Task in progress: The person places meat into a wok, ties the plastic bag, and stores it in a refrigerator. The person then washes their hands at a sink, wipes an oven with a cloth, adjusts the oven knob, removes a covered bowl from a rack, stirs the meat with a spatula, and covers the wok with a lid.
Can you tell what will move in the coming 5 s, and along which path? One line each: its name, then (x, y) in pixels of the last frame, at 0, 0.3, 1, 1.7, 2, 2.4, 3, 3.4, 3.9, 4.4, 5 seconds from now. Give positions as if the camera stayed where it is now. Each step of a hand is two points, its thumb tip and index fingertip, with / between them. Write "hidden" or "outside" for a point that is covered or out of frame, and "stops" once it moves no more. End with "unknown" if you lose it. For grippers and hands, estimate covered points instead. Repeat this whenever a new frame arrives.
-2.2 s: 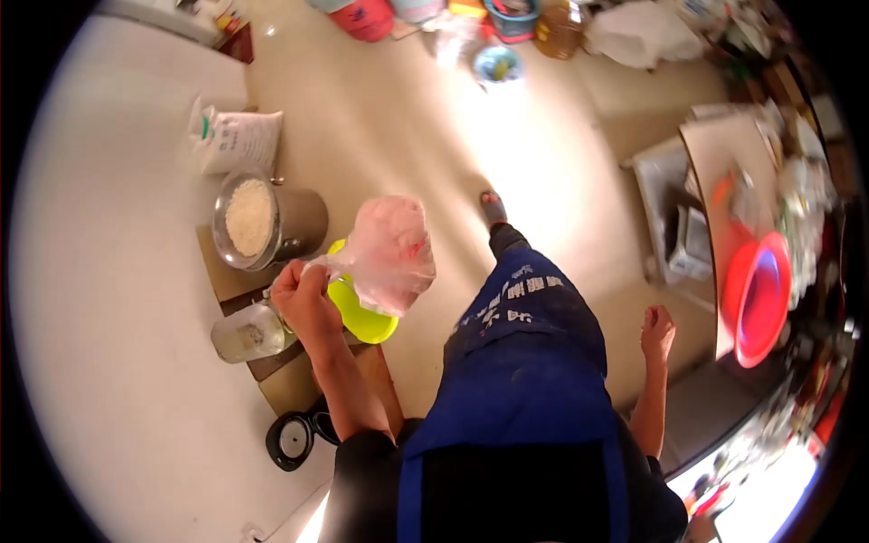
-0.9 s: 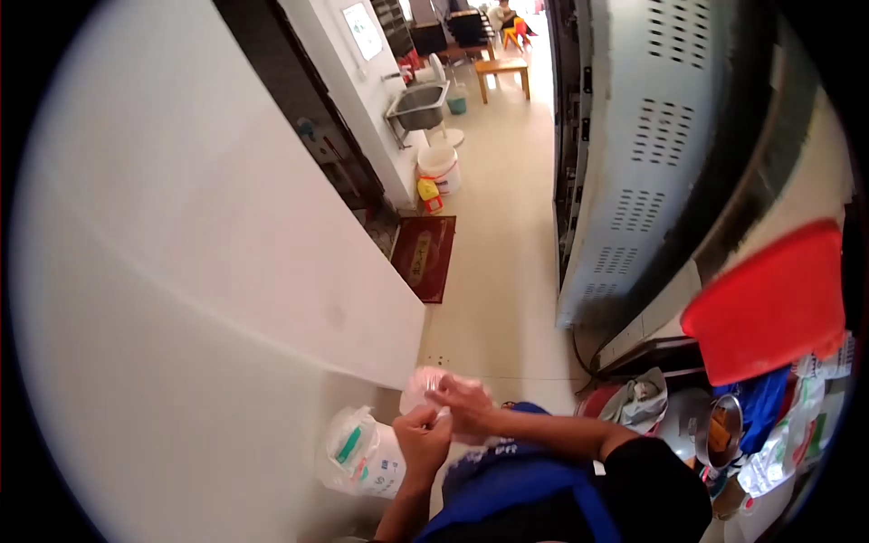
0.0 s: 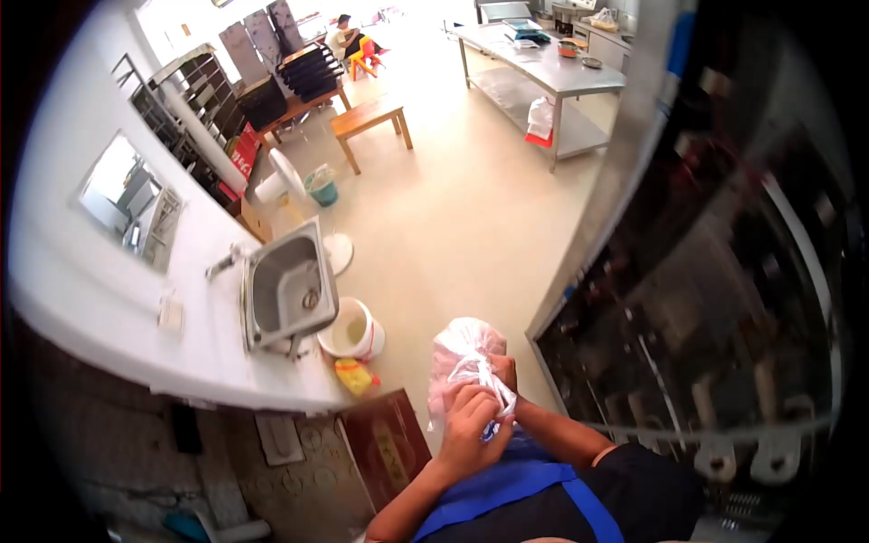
plastic bag of meat: (464, 361) (484, 193) (599, 131) (678, 106) (699, 112) (697, 99) (666, 66) (643, 55) (636, 53) (629, 60) (613, 66)
stainless steel refrigerator door: hidden (611, 61) (611, 61) (611, 61) (611, 61) (611, 61) (611, 61) (611, 61) (613, 59) (598, 64) (591, 67)
left hand: (507, 415)/(498, 415) (497, 212)/(493, 204) (567, 116)/(574, 119) (657, 86)/(658, 89) (658, 78)/(656, 80) (647, 69)/(645, 69) (631, 58)/(631, 60) (626, 56)/(627, 59) (625, 55)/(629, 61) (598, 53)/(602, 59) (587, 56)/(591, 59)
right hand: (470, 361)/(468, 357) (490, 212)/(491, 212) (597, 127)/(599, 132) (689, 104)/(689, 110) (710, 110)/(710, 114) (704, 98)/(707, 101) (673, 64)/(674, 66) (648, 54)/(649, 56) (638, 52)/(639, 53) (630, 58)/(630, 60) (619, 64)/(618, 66)

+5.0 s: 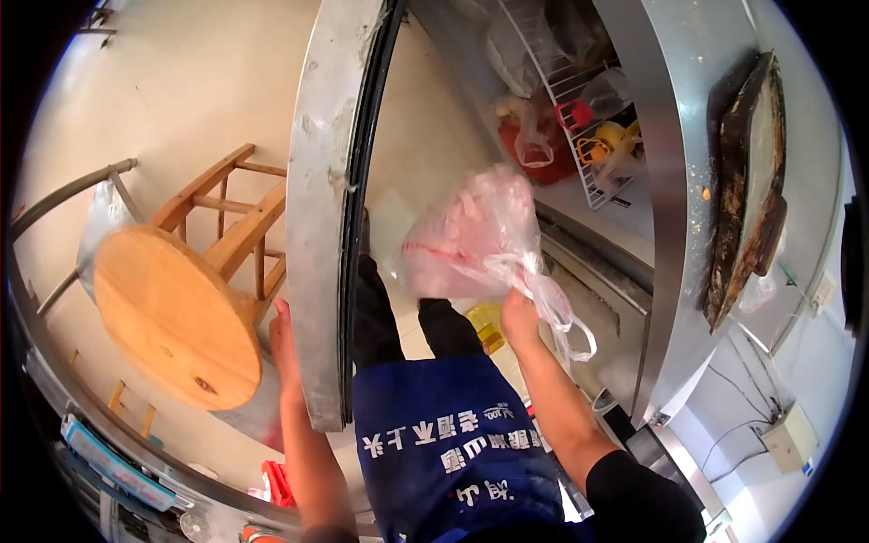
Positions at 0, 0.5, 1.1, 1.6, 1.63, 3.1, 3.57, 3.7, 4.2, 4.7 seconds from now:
plastic bag of meat: (475, 238) (447, 217) (534, 147) (534, 134) (535, 133) hidden hidden hidden hidden hidden
stainless steel refrigerator door: (330, 204) (287, 184) (271, 175) (256, 162) (256, 161) (439, 33) (439, 33) (439, 33) hidden hidden
left hand: (272, 301)/(305, 324) (257, 336)/(288, 351) (258, 347)/(286, 353) (267, 343)/(290, 346) (268, 344)/(290, 347) (283, 507)/(288, 499) (81, 455)/(95, 454) unknown
right hand: (511, 281)/(506, 270) (484, 229)/(485, 219) (563, 165)/(560, 161) (536, 129)/(551, 117) (541, 130)/(557, 119) (666, 399)/(666, 388) unknown

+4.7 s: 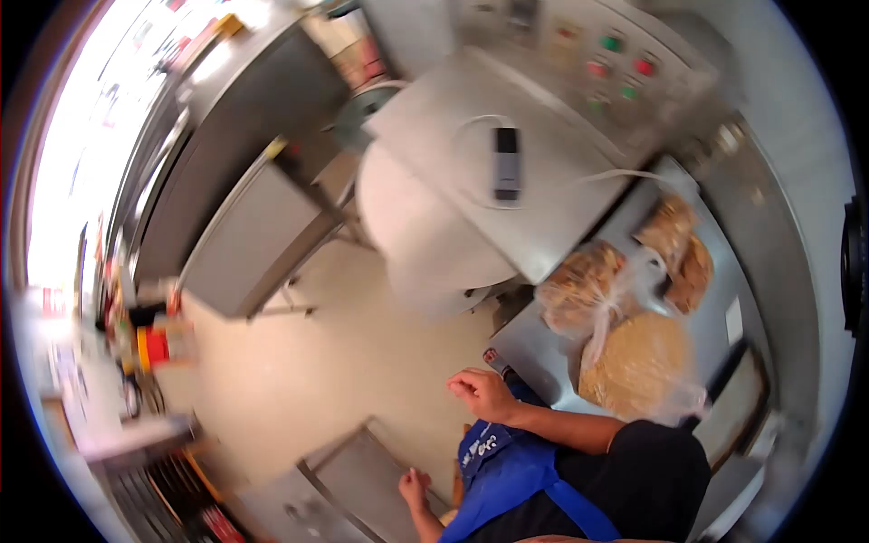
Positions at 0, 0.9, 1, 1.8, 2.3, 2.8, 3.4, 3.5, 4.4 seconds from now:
left hand: (413, 468)/(419, 473) outside outside outside outside outside outside outside outside
right hand: (455, 386)/(454, 384) outside outside outside outside outside outside outside outside

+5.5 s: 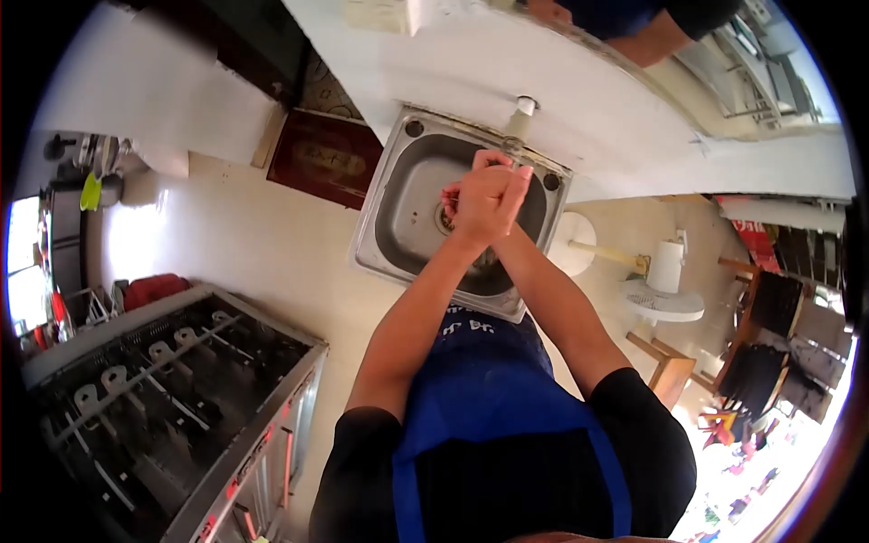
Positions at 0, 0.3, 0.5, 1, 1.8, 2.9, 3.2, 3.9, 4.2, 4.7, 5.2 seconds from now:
white faucet handle: (505, 176) (501, 185) (504, 199) stops
left hand: (528, 170)/(512, 202) (525, 176)/(508, 200) (452, 184)/(451, 178) (461, 189)/(461, 191) (455, 198)/(445, 184) (440, 191)/(456, 191) (448, 194)/(468, 201) (450, 210)/(465, 204) (453, 207)/(468, 203) (491, 196)/(496, 195) (477, 223)/(475, 211)
right hand: (459, 188)/(456, 188) (446, 191)/(452, 191) (446, 188)/(453, 186) (464, 184)/(453, 184) (444, 179)/(435, 186) (446, 198)/(450, 192) (456, 205)/(451, 202) (460, 211)/(453, 207) (461, 211)/(456, 203) (498, 182)/(475, 185) (444, 193)/(442, 194)

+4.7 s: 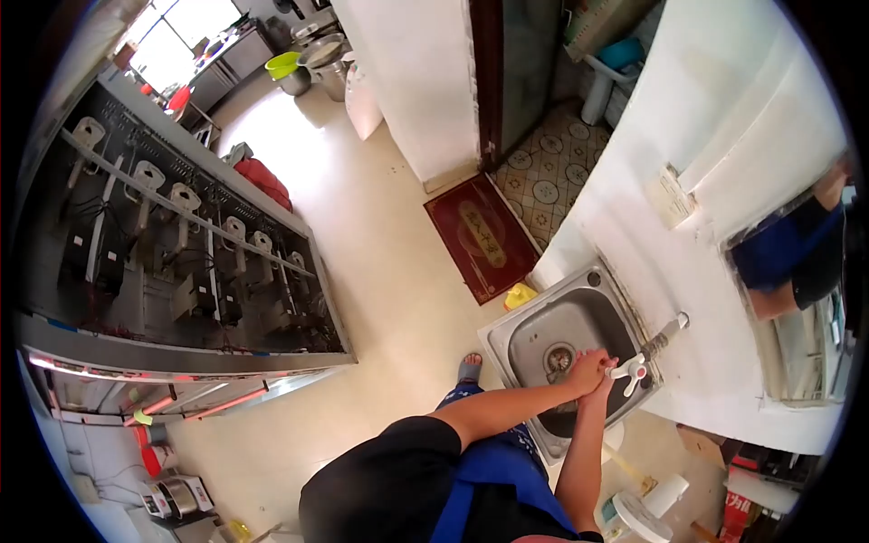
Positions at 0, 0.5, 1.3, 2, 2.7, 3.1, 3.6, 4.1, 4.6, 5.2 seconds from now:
white faucet handle: (637, 372) (637, 372) (637, 372) (626, 385) (633, 368) (646, 352) stops
green cloth: (141, 418) (141, 418) (141, 418) (141, 418) (141, 418) (141, 418) (141, 418) (141, 418) (143, 424) (228, 508)
left hand: (609, 364)/(611, 366) (579, 376)/(583, 367) (588, 358)/(584, 353) (572, 388)/(573, 378) (441, 430)/(437, 430) (350, 467)/(346, 464) (325, 499)/(327, 500) (333, 528)/(339, 529) (327, 542)/(333, 540) (230, 494)/(224, 491)
right hand: (617, 358)/(599, 349) (579, 339)/(573, 338) (582, 350)/(572, 346) (627, 405)/(647, 379) (611, 389)/(632, 374) (479, 405)/(485, 408) (350, 415)/(337, 398) (219, 483)/(215, 480) (144, 422)/(135, 426) (222, 519)/(216, 517)

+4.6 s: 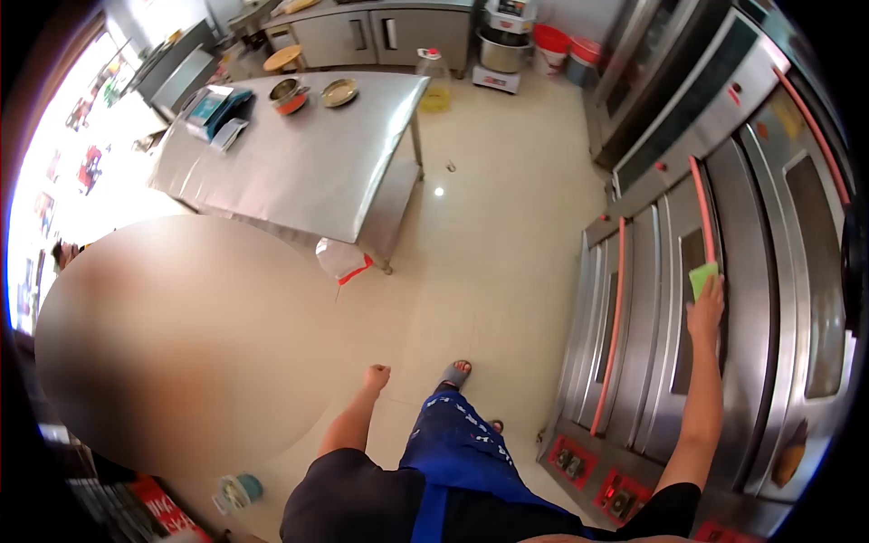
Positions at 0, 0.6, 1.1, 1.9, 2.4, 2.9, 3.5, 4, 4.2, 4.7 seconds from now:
green cloth: (703, 280) (528, 357) (592, 406) (603, 448) (566, 432) (618, 415) (767, 446) (701, 361) (707, 378) (706, 379)
left hand: (390, 368)/(388, 370) (544, 373)/(554, 366) (575, 425)/(583, 426) (635, 447)/(636, 464) (593, 421)/(589, 429) (637, 407)/(627, 437) (569, 314)/(575, 329) (555, 310)/(561, 323) (556, 324)/(558, 338) (518, 399)/(509, 390)
right hand: (705, 296)/(714, 270) (527, 370)/(535, 344) (591, 404)/(580, 399) (648, 445)/(649, 428) (586, 431)/(589, 429) (620, 423)/(608, 420) (756, 448)/(772, 442) (703, 378)/(711, 373) (702, 400)/(716, 398) (489, 542)/outside

